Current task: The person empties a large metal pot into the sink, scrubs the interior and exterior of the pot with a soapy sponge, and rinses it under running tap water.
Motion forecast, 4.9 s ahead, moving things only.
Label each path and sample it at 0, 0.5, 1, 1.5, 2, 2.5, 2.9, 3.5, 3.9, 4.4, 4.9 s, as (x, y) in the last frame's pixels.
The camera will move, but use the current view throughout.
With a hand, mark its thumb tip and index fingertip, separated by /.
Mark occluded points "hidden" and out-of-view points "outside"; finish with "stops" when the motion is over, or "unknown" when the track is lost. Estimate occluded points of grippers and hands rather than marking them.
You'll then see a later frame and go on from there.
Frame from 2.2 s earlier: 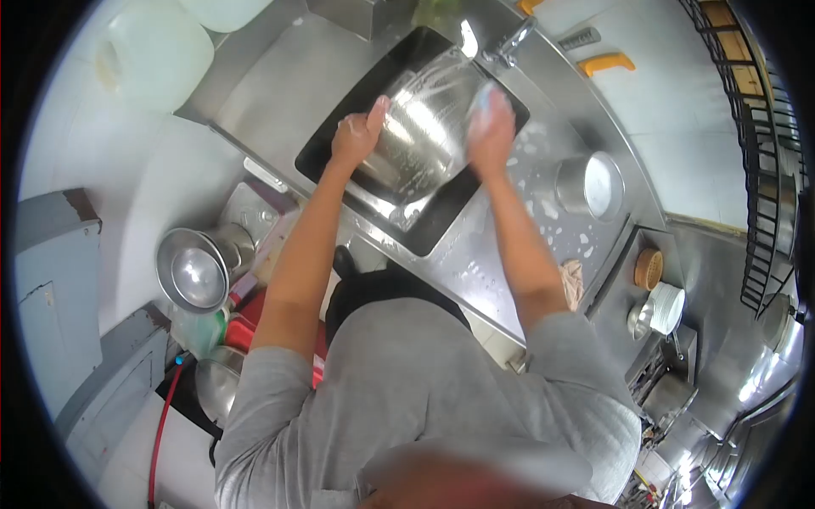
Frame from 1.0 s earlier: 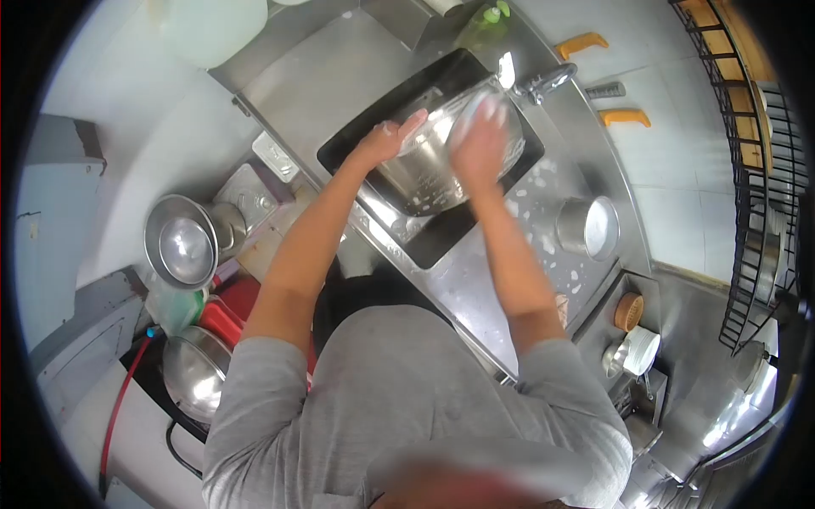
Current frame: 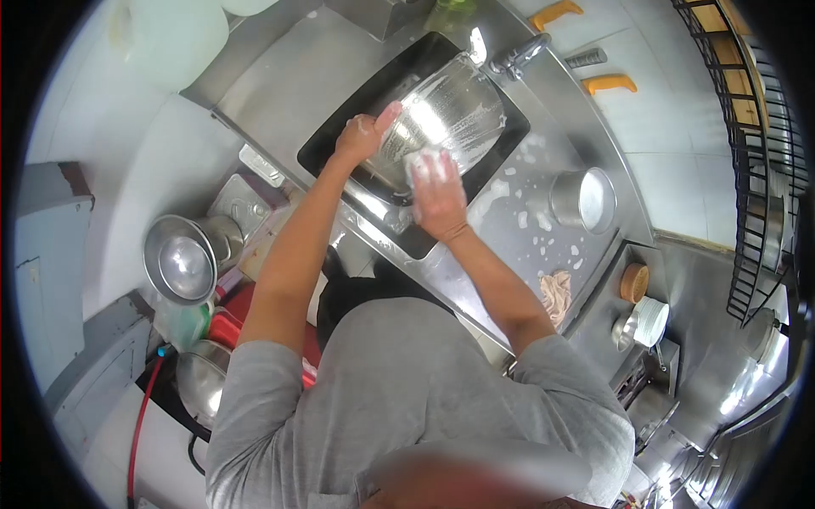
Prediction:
large stainless steel pot: (436, 130) (431, 131) (435, 156) (462, 151) (442, 143) (448, 140) (436, 147) (410, 137) (401, 130) stops
soapy sponge: (425, 167) (485, 96) (503, 117) (546, 141) (536, 137) (526, 134) (518, 132) (438, 89) (415, 82) (441, 77) (476, 102)
left hand: (395, 108)/(377, 132) (396, 110)/(374, 133) (365, 175)/(373, 172) (468, 109)/(486, 107) (524, 93)/(514, 83) (493, 77)/(450, 63) (477, 91)/(454, 91) (332, 155)/(331, 127) (327, 154)/(323, 120) stops
right hand: (430, 176)/(434, 144) (470, 104)/(487, 89) (493, 115)/(511, 110) (545, 131)/(541, 135) (518, 137)/(513, 143) (533, 136)/(527, 148) (514, 127)/(515, 124) (421, 108)/(434, 89) (411, 95)/(428, 63) (437, 85)/(449, 63) (466, 112)/(470, 94)

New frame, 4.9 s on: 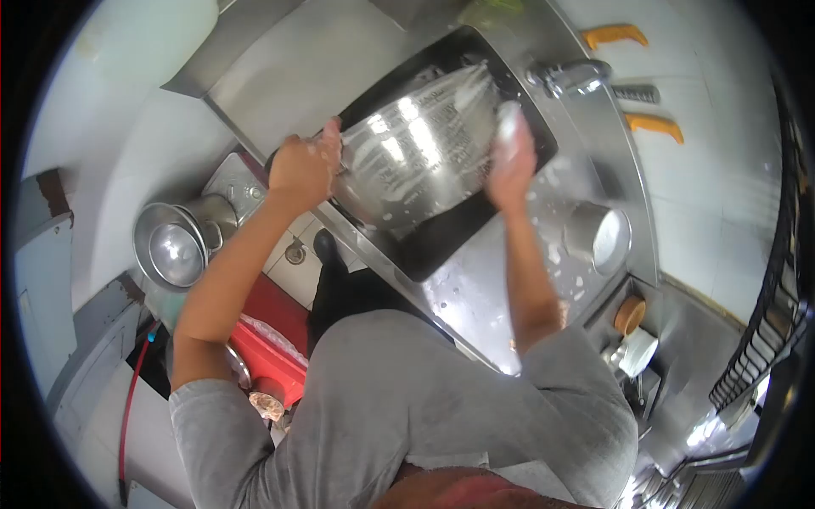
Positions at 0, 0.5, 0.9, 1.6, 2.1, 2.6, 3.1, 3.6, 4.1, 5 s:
large stainless steel pot: (418, 150) (423, 152) (418, 155) (460, 175) (449, 185) (458, 200) (483, 212) (482, 210) (505, 207) (479, 178)
soapy sponge: (508, 126) (447, 160) (426, 135) (518, 171) (519, 178) (542, 180) (501, 211) (549, 190) (530, 206) (491, 206)
left hand: (324, 164)/(329, 124) (325, 167)/(330, 130) (328, 171)/(328, 131) (426, 153)/(428, 114) (419, 163)/(408, 135) (482, 166)/(458, 148) (523, 180)/(495, 151) (516, 184)/(497, 157) (584, 163)/(561, 154) (465, 174)/(446, 178)
right hand: (495, 137)/(502, 114) (451, 162)/(472, 126) (402, 165)/(416, 123) (490, 186)/(514, 160) (504, 185)/(524, 169) (523, 193)/(541, 175) (478, 228)/(482, 208) (534, 196)/(545, 181) (529, 211)/(551, 203) (474, 215)/(488, 206)

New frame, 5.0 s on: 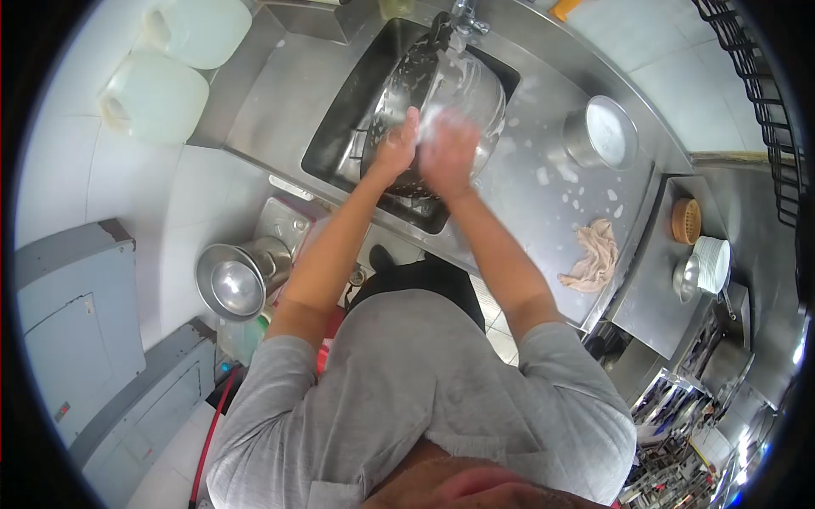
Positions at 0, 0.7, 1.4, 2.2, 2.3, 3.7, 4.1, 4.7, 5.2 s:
large stainless steel pot: (436, 115) (425, 108) (411, 134) (394, 120) (392, 121) (405, 111) (409, 107) (397, 105) (397, 103)
soapy sponge: (438, 122) (485, 106) (466, 71) (391, 60) (407, 54) (421, 98) (417, 132) (406, 119) (412, 104)
left hand: (414, 112)/(416, 130) (421, 128)/(413, 150) (407, 79)/(397, 100) (352, 114)/(353, 133) (350, 109)/(353, 134) (359, 109)/(352, 126) (355, 107)/(350, 125) (351, 102)/(351, 122) (348, 103)/(348, 124)
right hand: (429, 136)/(435, 122) (464, 124)/(478, 108) (462, 75)/(465, 64) (382, 87)/(388, 59) (390, 81)/(401, 57) (413, 119)/(404, 96) (411, 145)/(404, 123) (407, 119)/(397, 95) (413, 115)/(401, 94)

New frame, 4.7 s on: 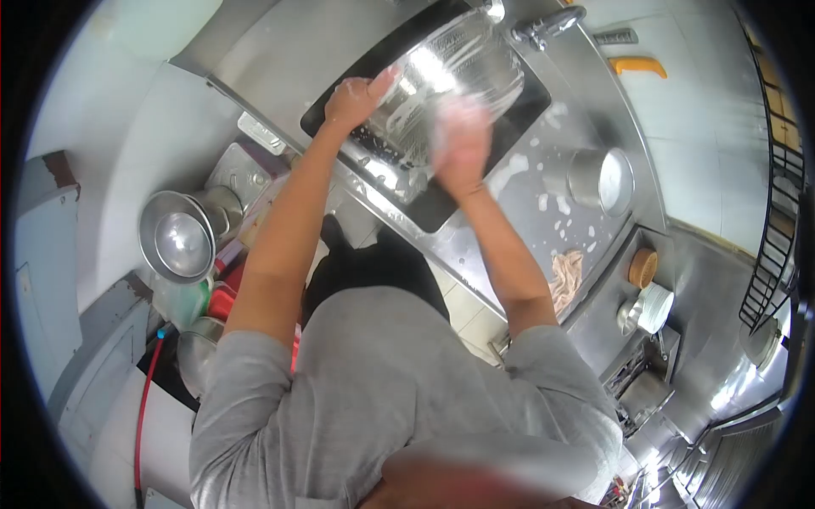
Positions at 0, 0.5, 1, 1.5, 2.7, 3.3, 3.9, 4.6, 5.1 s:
large stainless steel pot: (441, 92) (439, 89) (439, 88) (436, 86) (422, 119) (422, 111) (421, 106) (425, 107) (435, 95)
soapy sponge: (458, 116) (469, 101) (526, 61) (522, 68) (448, 86) (362, 143) (409, 125) (496, 78) (477, 107)
left hand: (395, 71)/(375, 89) (388, 69)/(371, 91) (393, 75)/(370, 89) (387, 77)/(368, 91) (387, 101)/(371, 119) (407, 83)/(386, 99) (407, 79)/(385, 101) (408, 76)/(381, 103) (403, 72)/(380, 94)
right hand: (458, 116)/(461, 88) (464, 112)/(461, 87) (520, 70)/(520, 59) (514, 74)/(518, 59) (435, 103)/(442, 80) (363, 163)/(353, 152) (426, 150)/(410, 132) (473, 103)/(478, 80) (475, 118)/(481, 92)

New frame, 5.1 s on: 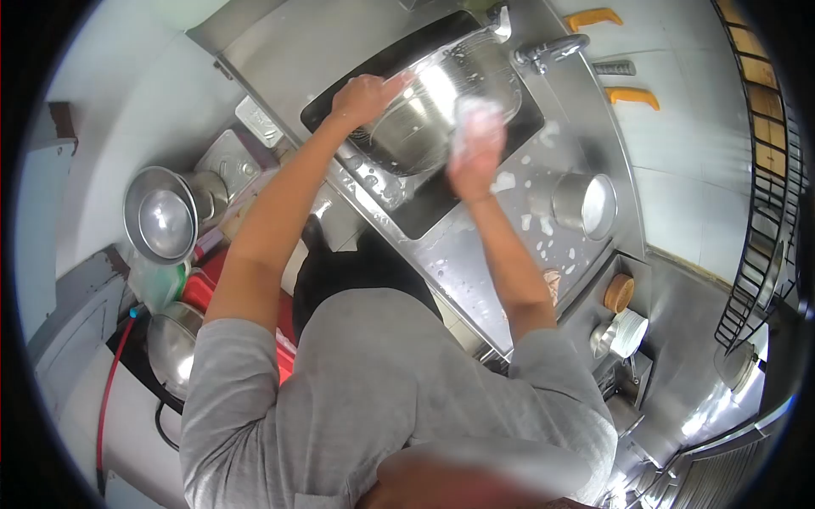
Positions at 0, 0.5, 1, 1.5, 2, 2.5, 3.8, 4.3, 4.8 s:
large stainless steel pot: (436, 104) (435, 100) (429, 100) (438, 97) (443, 97) (440, 96) (462, 151) (470, 153) (478, 151)
soapy sponge: (475, 120) (460, 95) (479, 39) (463, 51) (473, 107) (522, 71) (537, 149) hidden hidden
left hand: (408, 78)/(383, 97) (403, 75)/(380, 96) (390, 76)/(384, 72) (394, 67)/(381, 93) (399, 70)/(378, 97) (394, 74)/(371, 96) (428, 114)/(417, 107) (439, 109)/(428, 97) (560, 98)/(557, 95)
right hand: (471, 130)/(480, 106) (448, 115)/(454, 88) (445, 63)/(466, 33) (439, 74)/(457, 50) (456, 118)/(478, 88) (510, 80)/(517, 74) (534, 157)/(538, 156) (532, 169)/(529, 162) (512, 200)/(496, 193)

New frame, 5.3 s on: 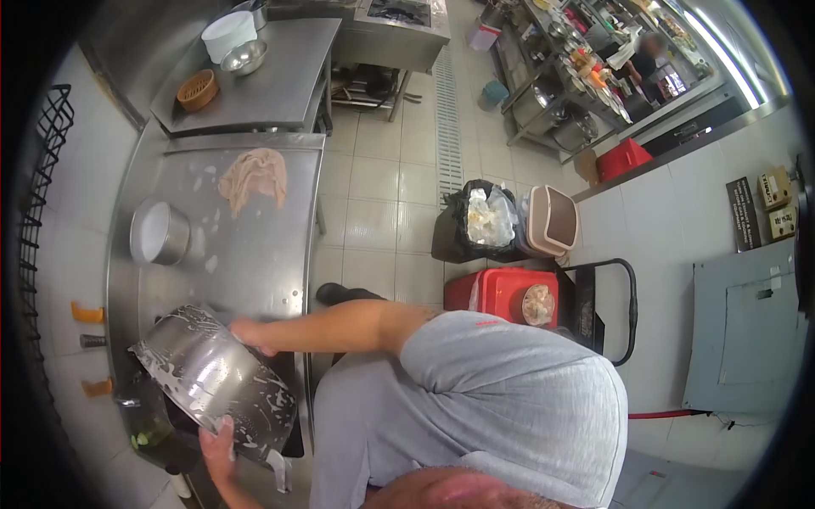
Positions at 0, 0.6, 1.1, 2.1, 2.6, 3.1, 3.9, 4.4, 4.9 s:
large stainless steel pot: (216, 382) (201, 404) (216, 392) (218, 414) (233, 431) (229, 428) (233, 431) (237, 435) (227, 416)
soapy sponge: hidden (232, 340) (166, 275) (225, 443) (172, 420) (184, 394) (252, 420) (241, 422) (163, 349)
left hand: (217, 420)/(198, 397) (148, 391)/(153, 382) (175, 391)/(183, 391) (246, 448)/(240, 453) (258, 460)/(251, 464) (257, 460)/(250, 464) (256, 458)/(255, 463) (246, 451)/(257, 461) (247, 438)/(261, 453)
right hand: (224, 336)/(223, 342) (213, 330)/(216, 348) (173, 284)/(170, 279) (229, 432)/(211, 439) (186, 423)/(176, 415) (195, 398)/(182, 394) (259, 414)/(251, 427) (262, 424)/(254, 439) (167, 346)/(154, 346)

